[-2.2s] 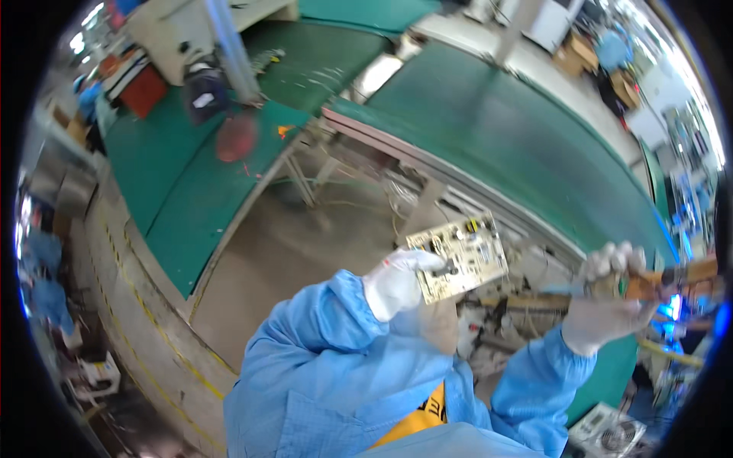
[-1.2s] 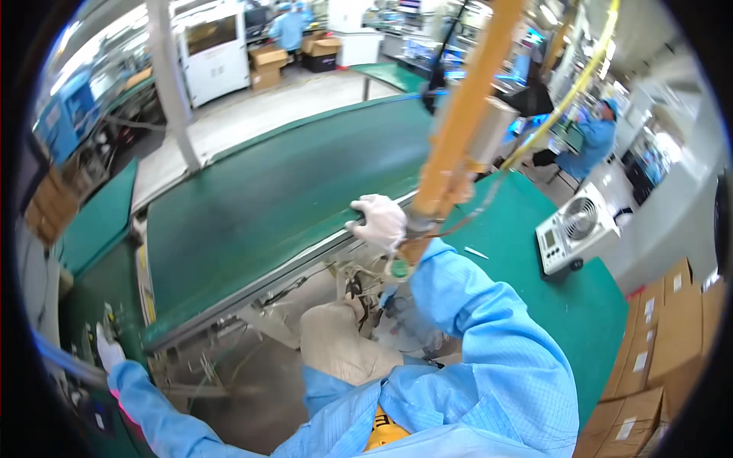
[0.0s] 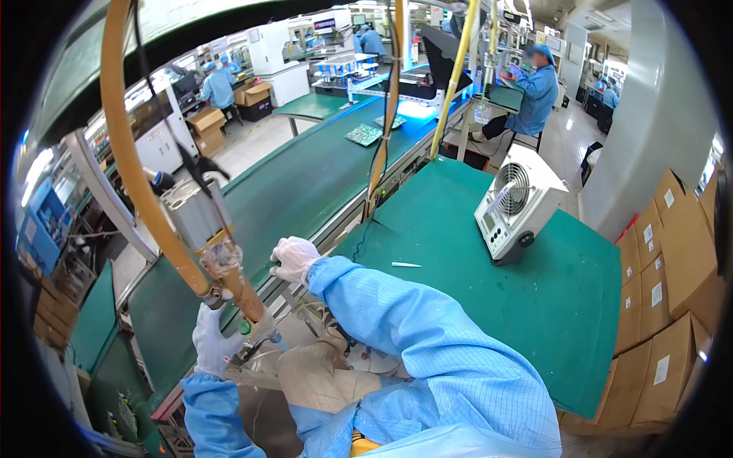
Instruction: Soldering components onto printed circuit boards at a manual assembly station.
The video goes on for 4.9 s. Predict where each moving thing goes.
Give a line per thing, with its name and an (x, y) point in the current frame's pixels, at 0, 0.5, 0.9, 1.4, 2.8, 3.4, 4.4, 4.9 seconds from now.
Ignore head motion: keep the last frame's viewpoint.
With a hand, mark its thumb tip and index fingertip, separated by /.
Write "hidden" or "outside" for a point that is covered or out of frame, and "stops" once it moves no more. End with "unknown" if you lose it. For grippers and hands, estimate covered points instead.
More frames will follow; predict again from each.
cream and green circuit board: (363, 135) (363, 135) (363, 135) (361, 136) (238, 248) (194, 312) outside outside
hanging orange dispenser with blue nozzle: (235, 281) (235, 281) (235, 281) (235, 281) (235, 281) (235, 281) (226, 247) (235, 240)
left hand: (240, 328)/(220, 303) (223, 327)/(199, 306) (239, 333)/(212, 305) (242, 336)/(213, 309) (259, 262)/(230, 237) (188, 318)/(192, 311) outside outside
right hand: (275, 271)/(278, 260) (286, 224)/(293, 218) (331, 179)/(345, 162) (351, 160)/(367, 142) (241, 260)/(244, 239) (266, 261)/(256, 227) (228, 255)/(218, 243) (242, 261)/(226, 244)

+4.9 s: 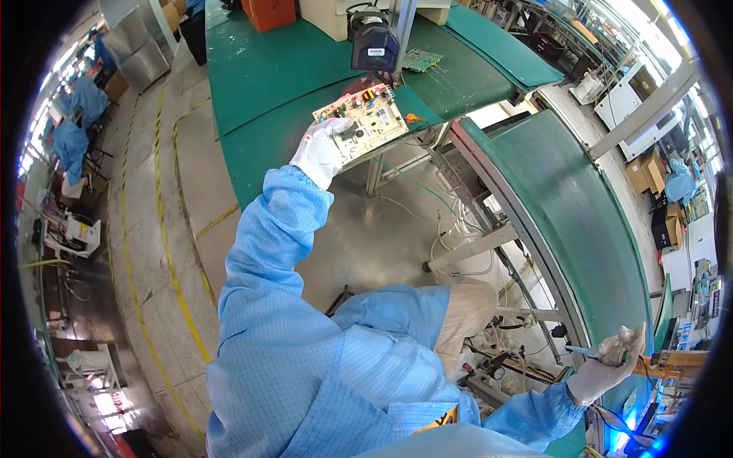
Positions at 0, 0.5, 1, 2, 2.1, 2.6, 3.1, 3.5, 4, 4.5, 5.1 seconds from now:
cream and green circuit board: (362, 123) (360, 107) (447, 167) (551, 306) (554, 307) (549, 329) (542, 329) stops
hanging orange dispenser with blue nozzle: (651, 365) (650, 367) (650, 356) (653, 331) (652, 329) (645, 337) (646, 337) (648, 340) stops
left hand: (345, 117)/(353, 114) (338, 101)/(345, 97) (427, 156)/(439, 152) (536, 309)/(552, 298) (532, 311)/(547, 301) (533, 333)/(546, 316) (527, 330)/(539, 317) (516, 328)/(532, 315) (522, 326)/(532, 316) (521, 315)/(531, 310) (525, 315)/(535, 310)
right hand: (628, 342)/(640, 324) (627, 345)/(640, 327) (641, 330)/(641, 312) (646, 306)/(640, 290) (648, 304)/(638, 291) (642, 313)/(635, 295) (644, 319)/(631, 297) (641, 319)/(634, 301) (634, 315)/(633, 306) (642, 325)/(633, 305) (649, 328)/(631, 312)

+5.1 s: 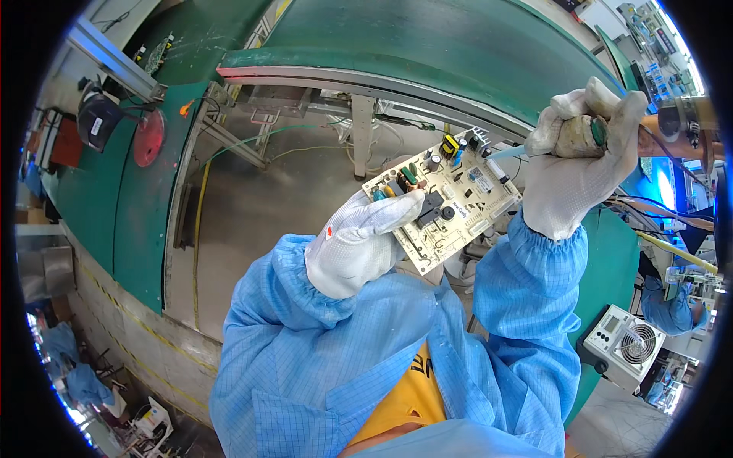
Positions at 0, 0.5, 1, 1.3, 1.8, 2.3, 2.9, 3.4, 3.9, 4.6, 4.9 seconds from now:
cream and green circuit board: (442, 200) (432, 187) (432, 189) (428, 185) (271, 76) (169, 28) (154, 51) stops
hanging orange dispenser with blue nozzle: (647, 136) (645, 150) (653, 150) (657, 145) (650, 149) (656, 199) (645, 226) (645, 226) (645, 226) (635, 189) (630, 194)
left hand: (408, 201)/(428, 176) (395, 183)/(422, 169) (395, 182)/(420, 170) (395, 181)/(416, 173) (293, 100)/(304, 88) (186, 43)/(175, 31) (306, 19)/outside (365, 35)/(351, 4) (359, 34)/(347, 6) (360, 31)/(350, 12) (357, 33)/(347, 14)
right hand: (631, 106)/(579, 90) (627, 122)/(587, 94) (644, 134)/(592, 94) (649, 128)/(594, 91) (653, 153)/(615, 109) (576, 181)/(555, 165) (531, 198)/(507, 211) (556, 243)/(536, 247) (533, 231)/(514, 220) (510, 203)/(492, 194) (510, 211)/(496, 203)

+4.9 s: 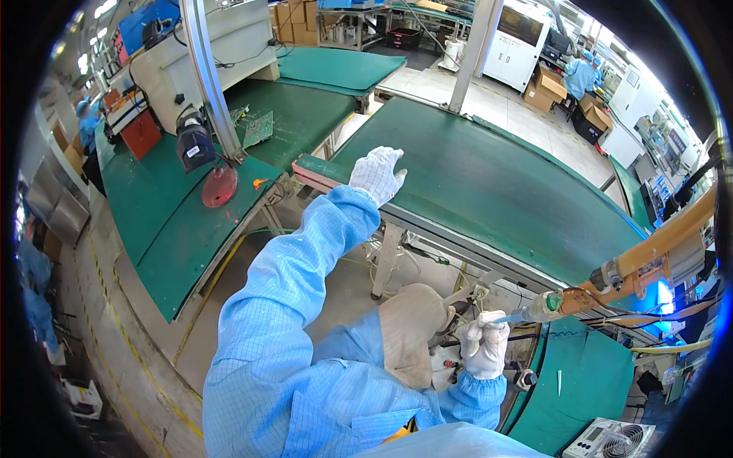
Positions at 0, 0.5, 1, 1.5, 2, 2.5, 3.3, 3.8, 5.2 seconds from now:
hanging orange dispenser with blue nozzle: (582, 298) (582, 305) (580, 313) (586, 325) (594, 330) (591, 328) (591, 341) (592, 345) (590, 352)
right hand: (489, 325)/(481, 320) (498, 330)/(492, 326) (491, 336)/(487, 332) (490, 340)/(488, 341) (509, 350)/(493, 354) (498, 346)/(483, 340) (480, 354)/(474, 349) (483, 353)/(476, 352) (489, 362)/(495, 339)

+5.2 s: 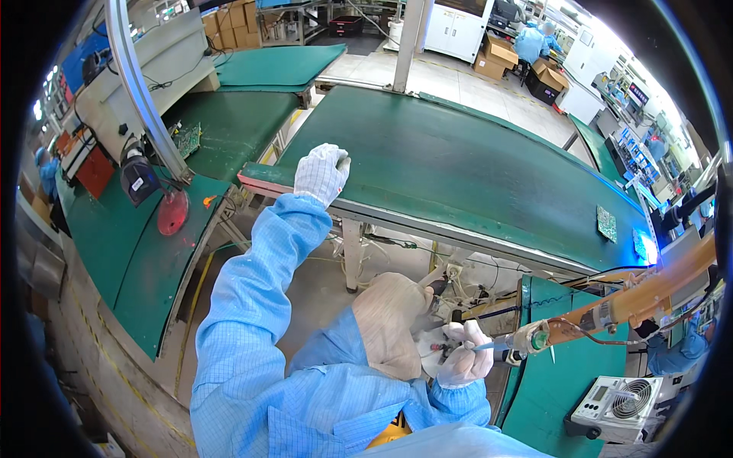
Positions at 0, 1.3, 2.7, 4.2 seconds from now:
hanging orange dispenser with blue nozzle: (575, 326) (583, 318) (580, 306) (579, 316)
right hand: (470, 346)/(472, 322) (500, 339)/(479, 355) (490, 334)/(492, 324) (487, 338)/(471, 347)

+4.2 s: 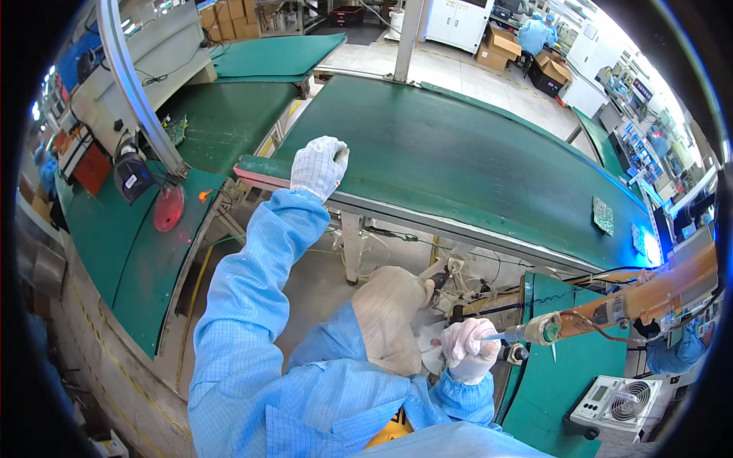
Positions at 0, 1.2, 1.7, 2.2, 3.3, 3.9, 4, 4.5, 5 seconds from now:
hanging orange dispenser with blue nozzle: (584, 319) (587, 299) (592, 281) hidden hidden hidden hidden hidden hidden
right hand: (490, 340)/(473, 348) (497, 323)/(477, 325) (489, 312)/(479, 324) (470, 309)/(472, 301) (466, 316)/(466, 289) (442, 301)/(453, 269) (439, 300)/(450, 269) (437, 299)/(453, 275) (514, 278)/(538, 285)

